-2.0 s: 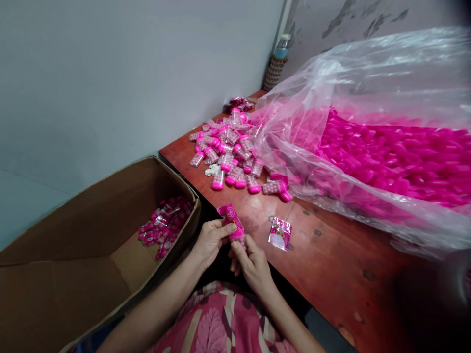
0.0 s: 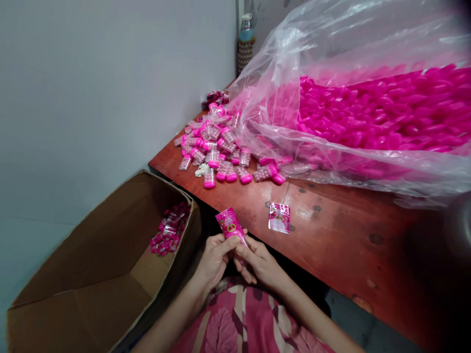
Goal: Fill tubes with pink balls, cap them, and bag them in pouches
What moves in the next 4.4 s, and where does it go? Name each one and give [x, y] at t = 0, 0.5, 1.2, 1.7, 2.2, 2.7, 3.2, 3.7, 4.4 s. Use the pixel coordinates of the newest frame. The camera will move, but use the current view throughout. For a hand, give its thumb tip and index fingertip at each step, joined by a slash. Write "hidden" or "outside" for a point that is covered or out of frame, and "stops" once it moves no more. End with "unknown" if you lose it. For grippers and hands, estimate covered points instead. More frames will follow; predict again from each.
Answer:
pink-capped tube of balls: [237, 236] [236, 236] [236, 236] [233, 241] [226, 246] [223, 246] [179, 229] hidden hidden
pink printed pouch: [230, 225] [230, 225] [223, 216] [219, 224] [212, 229] [214, 232] [172, 229] hidden hidden
left hand: [239, 236]/[246, 235] [238, 234]/[244, 237] [231, 230]/[235, 235] [228, 235]/[236, 234] [219, 237]/[228, 239] [220, 241]/[228, 243] [182, 237]/[191, 228] [244, 225]/[247, 212] [248, 214]/[248, 202]
right hand: [236, 244]/[234, 251] [234, 245]/[231, 247] [241, 242]/[239, 239] [238, 248]/[237, 244] [231, 253]/[232, 249] [231, 255]/[235, 249] [234, 248]/[238, 241] [268, 239]/[267, 218] [269, 227]/[265, 213]

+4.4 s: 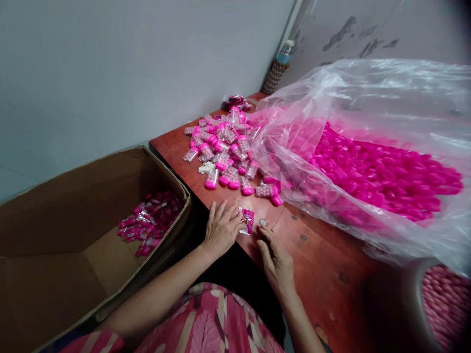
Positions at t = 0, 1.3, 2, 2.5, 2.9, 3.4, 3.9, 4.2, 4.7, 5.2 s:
pink-capped tube of balls: [276, 198] [272, 216] [252, 235] [243, 232] [243, 234] [244, 234] [240, 234] [241, 237] stops
pink printed pouch: [247, 221] [235, 227] [228, 218] [230, 216] [233, 212] [237, 215] [236, 215] [238, 217] [240, 220] [235, 224]
left hand: [244, 226]/[246, 214] [238, 225]/[236, 231] [226, 214]/[227, 214] [230, 215]/[233, 219] [240, 221]/[241, 221] [245, 226]/[241, 233] [245, 226]/[244, 234] [248, 232]/[246, 236] [244, 230]/[244, 241] [242, 237]/[245, 246]
right hand: [262, 244]/[260, 229] [283, 227]/[273, 212] [257, 243]/[261, 233] [244, 243]/[250, 234] [245, 245]/[252, 238] [245, 245]/[254, 241] [243, 246]/[251, 243] [245, 248]/[251, 246] [247, 250]/[253, 249] [245, 252]/[252, 252]

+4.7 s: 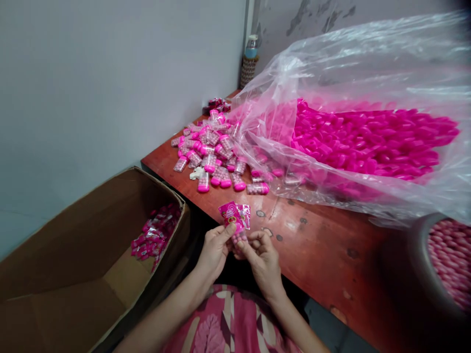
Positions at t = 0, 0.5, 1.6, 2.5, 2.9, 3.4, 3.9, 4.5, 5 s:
pink-capped tube of balls: [238, 232] [237, 235] [230, 245] [216, 268] [209, 283] [217, 275] [213, 261] [207, 257] [209, 255]
pink printed pouch: [230, 216] [227, 221] [220, 231] [209, 250] [193, 263] [200, 259] [201, 243] [199, 242] [203, 245]
left hand: [235, 225]/[239, 235] [235, 232]/[240, 240] [228, 239]/[233, 246] [222, 269]/[228, 269] [189, 279]/[205, 270] [202, 278]/[215, 272] [208, 249]/[217, 253] [209, 249]/[216, 246] [212, 251]/[220, 246]
right hand: [242, 243]/[249, 242] [240, 246]/[249, 244] [232, 254]/[240, 256] [218, 277]/[228, 281] [214, 296]/[221, 282] [222, 286]/[230, 275] [217, 272]/[224, 264] [216, 271]/[217, 263] [216, 264]/[225, 256]

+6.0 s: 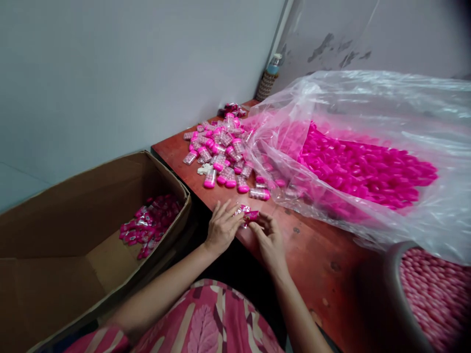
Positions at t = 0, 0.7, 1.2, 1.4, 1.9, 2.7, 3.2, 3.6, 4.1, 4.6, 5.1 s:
pink-capped tube of balls: [259, 194] [263, 199] [266, 203] [263, 208] [234, 228] [233, 233] [231, 238] [230, 235] [231, 235] hidden hidden
pink printed pouch: [250, 217] [225, 223] [220, 215] [214, 215] [219, 213] [226, 214] [220, 217] [217, 215] [225, 226] hidden hidden
left hand: [245, 222]/[247, 214] [228, 221]/[228, 226] [219, 212]/[220, 215] [212, 211]/[214, 214] [218, 212]/[220, 218] [234, 228]/[232, 234] [230, 227]/[231, 234] [222, 223]/[228, 232] [233, 235]/[236, 243] [231, 220]/[230, 205] [243, 217]/[246, 211]
right hand: [254, 223]/[259, 215] [248, 200]/[249, 191] [263, 204]/[271, 207] [255, 210]/[257, 217] [229, 235]/[229, 238] [229, 238]/[228, 246] [236, 244]/[235, 239] [233, 245]/[237, 241] [232, 242]/[237, 241] [241, 239]/[240, 242] [254, 230]/[254, 233]

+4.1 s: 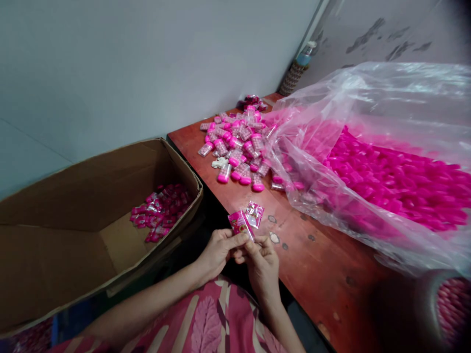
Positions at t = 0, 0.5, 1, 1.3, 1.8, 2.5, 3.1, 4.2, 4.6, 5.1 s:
pink-capped tube of balls: hidden hidden hidden hidden hidden hidden [257, 228] [253, 227] [254, 229] [247, 226]
pink printed pouch: hidden [255, 214] [255, 214] [257, 214] [251, 216] [240, 217] [240, 210] [245, 208] [250, 213] [244, 216]
left hand: [249, 234]/[250, 242] [247, 218]/[246, 202] [257, 216]/[261, 210] [256, 216]/[261, 210] unknown
right hand: [246, 241]/[251, 240] [255, 239]/[253, 241] [270, 231]/[269, 234] [272, 228]/[272, 226] [257, 209]/[258, 203] [307, 191]/[318, 191] [261, 233]/[261, 221] [252, 235]/[256, 229] [253, 236]/[260, 231] [252, 236]/[254, 231]

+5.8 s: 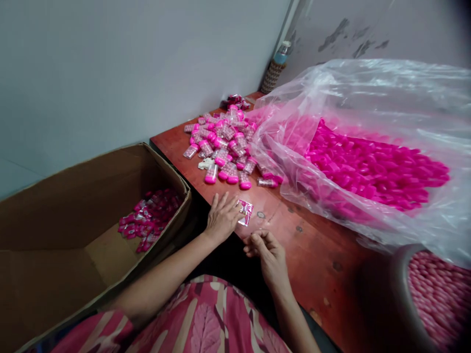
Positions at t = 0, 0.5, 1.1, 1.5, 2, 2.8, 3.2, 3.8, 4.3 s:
pink-capped tube of balls: [267, 182] [267, 182] [266, 194] [264, 202] [253, 215] [239, 222] [239, 221] [236, 222] [226, 222]
pink printed pouch: [244, 212] [254, 215] [232, 215] [225, 209] [221, 207] [228, 203] [236, 205] [234, 211] [222, 214]
left hand: [246, 216]/[249, 205] [247, 218]/[250, 207] [233, 213]/[233, 218] [225, 207]/[225, 208] [219, 203]/[220, 204] [237, 211]/[236, 218] [242, 218]/[241, 225] [241, 223]/[241, 232] [228, 227]/[229, 234]
right hand: [255, 234]/[253, 238] [259, 214]/[264, 205] [254, 190]/[257, 180] [272, 201]/[278, 197] [252, 221]/[254, 220] [238, 230]/[240, 229] [238, 230]/[241, 230] [238, 231]/[242, 231] [229, 231]/[235, 231]

